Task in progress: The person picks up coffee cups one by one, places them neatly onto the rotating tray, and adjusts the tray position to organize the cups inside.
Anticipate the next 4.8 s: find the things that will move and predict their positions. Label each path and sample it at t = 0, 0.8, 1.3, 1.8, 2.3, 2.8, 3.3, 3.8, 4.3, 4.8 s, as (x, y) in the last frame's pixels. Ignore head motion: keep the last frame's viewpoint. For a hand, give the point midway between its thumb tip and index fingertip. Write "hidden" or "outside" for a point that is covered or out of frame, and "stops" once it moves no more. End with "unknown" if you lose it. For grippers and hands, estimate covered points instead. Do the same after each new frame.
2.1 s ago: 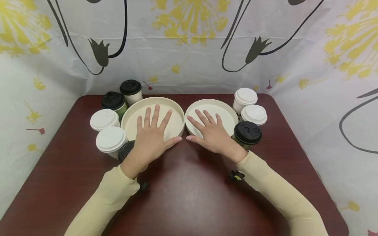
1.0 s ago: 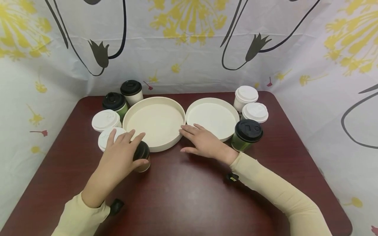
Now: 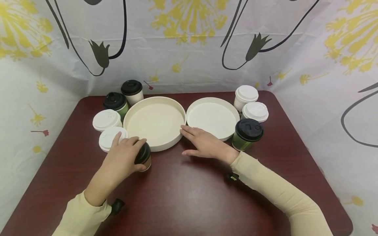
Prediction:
brown paper cup with black lid: (140, 156) (143, 155) (149, 153) (155, 148) (157, 139) (160, 130) (163, 130) stops
left hand: (149, 154) (151, 152) (156, 148) (161, 143) (163, 134) (168, 125) (171, 126) stops

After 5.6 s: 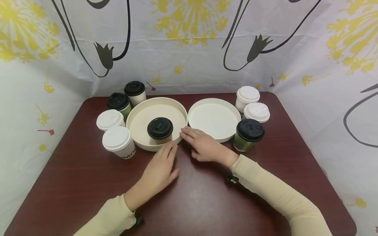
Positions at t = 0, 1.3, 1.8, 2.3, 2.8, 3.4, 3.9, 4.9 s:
left hand: (181, 157) (174, 159) (177, 159) (180, 156) (171, 157) (172, 156) (173, 156) (152, 143)
right hand: (189, 142) (191, 137) (188, 142) (183, 147) (189, 140) (186, 145) (184, 146) (187, 142)

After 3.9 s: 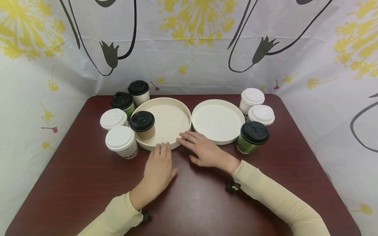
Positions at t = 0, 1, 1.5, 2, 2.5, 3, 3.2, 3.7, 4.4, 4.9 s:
white lettered cup with white lid: (122, 142) (122, 142) (123, 142) (124, 142) (124, 140) (130, 134) (136, 130) (151, 127) (155, 130) (157, 131)
left hand: (176, 157) (156, 143) (129, 136) (130, 137) (129, 134) (133, 127) (139, 123) (156, 122) (162, 127) (163, 128)

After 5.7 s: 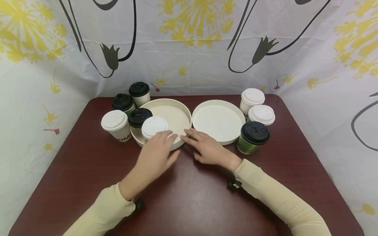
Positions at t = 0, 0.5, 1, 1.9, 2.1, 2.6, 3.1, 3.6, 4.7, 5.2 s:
left hand: (180, 143) (183, 156) (183, 162) (178, 160) (176, 160) (173, 161) (175, 161) (174, 158) (171, 159) (164, 159)

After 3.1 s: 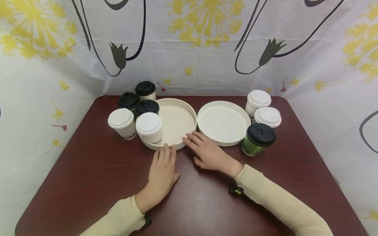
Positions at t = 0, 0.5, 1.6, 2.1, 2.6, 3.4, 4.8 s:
left hand: (180, 160) (178, 158) (176, 158) (169, 158) (163, 155) (165, 155) (136, 123)

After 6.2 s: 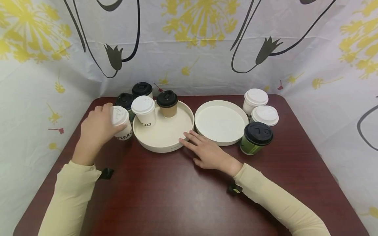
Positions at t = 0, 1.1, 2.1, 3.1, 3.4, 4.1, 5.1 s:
white lettered cup with white lid: (119, 122) (135, 122) (145, 128) stops
left hand: (121, 116) (137, 115) (149, 122) (151, 125) (151, 124) (182, 155) (180, 154)

